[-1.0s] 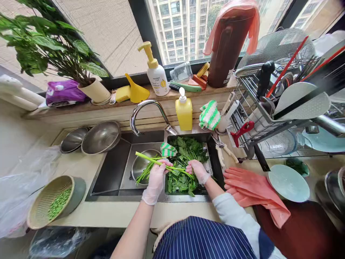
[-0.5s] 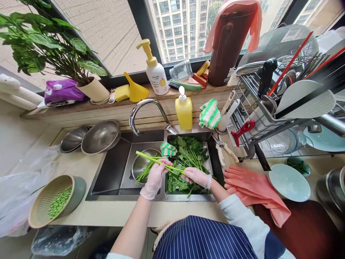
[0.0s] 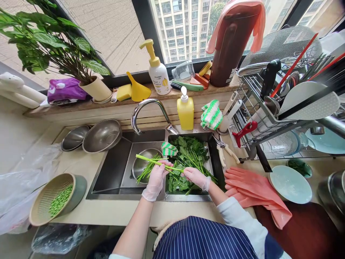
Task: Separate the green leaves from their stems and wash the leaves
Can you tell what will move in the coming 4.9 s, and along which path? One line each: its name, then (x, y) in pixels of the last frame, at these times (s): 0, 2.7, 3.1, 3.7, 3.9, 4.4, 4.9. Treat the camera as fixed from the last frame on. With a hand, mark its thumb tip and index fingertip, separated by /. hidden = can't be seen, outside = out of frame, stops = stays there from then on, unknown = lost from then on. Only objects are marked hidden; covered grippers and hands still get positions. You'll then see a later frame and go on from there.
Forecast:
bunch of green stems: (160, 164) (152, 171) (146, 173) hidden hidden hidden hidden
bunch of leafy green stems: hidden hidden hidden (197, 168) (195, 165) (185, 160) (175, 161)
left hand: (166, 163)/(166, 163) (163, 168)/(165, 169) (159, 172)/(162, 171) (173, 167)/(177, 162) (189, 164)/(197, 159) (183, 154)/(185, 155) (175, 155)/(176, 157)
right hand: (183, 174)/(183, 178) (174, 174)/(171, 176) unknown

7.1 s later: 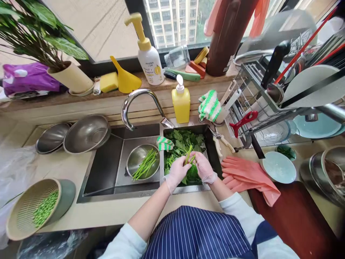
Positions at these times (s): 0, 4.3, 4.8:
right hand: (195, 152)/(192, 153) (182, 156)/(184, 156) (205, 171)/(206, 170)

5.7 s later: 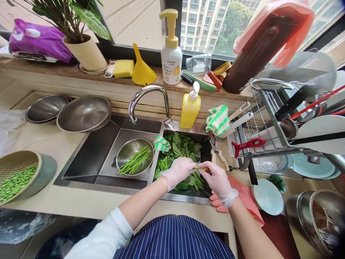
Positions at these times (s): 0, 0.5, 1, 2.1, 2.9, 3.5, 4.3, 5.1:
bunch of leafy green stems: (196, 167) (180, 160) (172, 164) (166, 165) (162, 168) (138, 155) hidden hidden
bunch of leafy green stems: hidden hidden hidden hidden hidden hidden (195, 178) (172, 163)
left hand: (193, 169)/(197, 166) (183, 160)/(181, 161) (173, 155)/(171, 157) (173, 166)/(171, 166) (172, 172)/(170, 173) (143, 165)/(144, 161) (193, 172)/(195, 175) (176, 166)/(174, 166)
right hand: (202, 169)/(201, 167) (184, 164)/(182, 165) (180, 171)/(180, 175) (177, 173)/(174, 177) (183, 166)/(179, 168) (195, 174)/(194, 170) (197, 169)/(196, 172) (193, 154)/(189, 155)

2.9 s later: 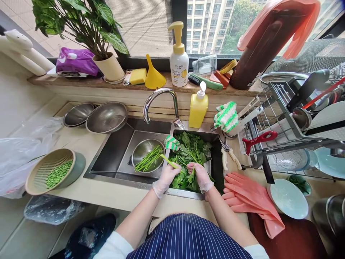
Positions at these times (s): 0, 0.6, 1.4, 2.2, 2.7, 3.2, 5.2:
bunch of leafy green stems: (172, 164) (150, 153) hidden hidden hidden hidden hidden
bunch of leafy green stems: hidden hidden (205, 174) (182, 158) (179, 160) (174, 158) (165, 157)
left hand: (182, 168)/(180, 169) (155, 162)/(156, 159) (203, 169)/(205, 172) (186, 161)/(184, 162) (181, 158)/(180, 159) (171, 152)/(173, 154) (166, 152)/(164, 153)
right hand: (193, 164)/(189, 166) (205, 172)/(204, 169) (207, 166)/(206, 169) (202, 150)/(198, 151) (193, 162)/(189, 165) (189, 161)/(185, 163) (190, 163)/(187, 167)

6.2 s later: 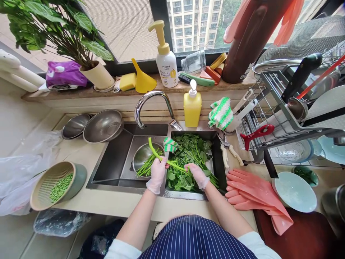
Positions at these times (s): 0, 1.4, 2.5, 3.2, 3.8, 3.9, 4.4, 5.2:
bunch of leafy green stems: (167, 162) (151, 161) hidden hidden hidden hidden hidden hidden
bunch of leafy green stems: hidden hidden (208, 169) (205, 174) (187, 160) (186, 162) (179, 166) (178, 165)
left hand: (168, 156)/(165, 159) (164, 163)/(164, 155) (197, 168)/(204, 165) (200, 176)/(207, 166) (189, 160)/(190, 160) (188, 160)/(189, 162) (180, 157)/(180, 162) (177, 160)/(177, 161)
right hand: (187, 166)/(185, 170) (208, 177)/(208, 171) (211, 170)/(211, 176) (205, 167)/(204, 172) (190, 159)/(185, 154) (188, 162)/(185, 156) (195, 155)/(192, 156) (189, 164)/(187, 168)

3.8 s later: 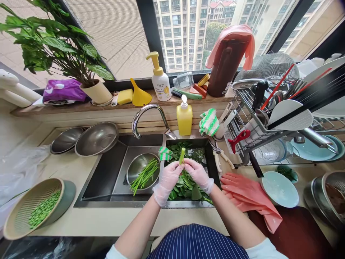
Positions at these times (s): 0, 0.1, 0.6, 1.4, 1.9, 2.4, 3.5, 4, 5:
bunch of leafy green stems: (182, 165) (181, 168) (175, 173) (174, 172) (174, 174) (166, 169) (163, 171) (166, 170) (164, 172)
left hand: (184, 165)/(185, 166) (183, 165)/(184, 167) (175, 163)/(175, 168) (173, 167)/(173, 167) (172, 169)/(171, 171) (158, 163)/(160, 163) (156, 163)/(155, 163) (163, 163)/(163, 164) (161, 168)/(161, 168)
right hand: (184, 165)/(180, 161) (183, 168)/(180, 162) (190, 161)/(187, 162) (184, 170)/(182, 174) (186, 170)/(185, 174) (188, 180)/(189, 185) (185, 173)/(186, 177) (180, 180)/(183, 184) (179, 173)/(179, 178)

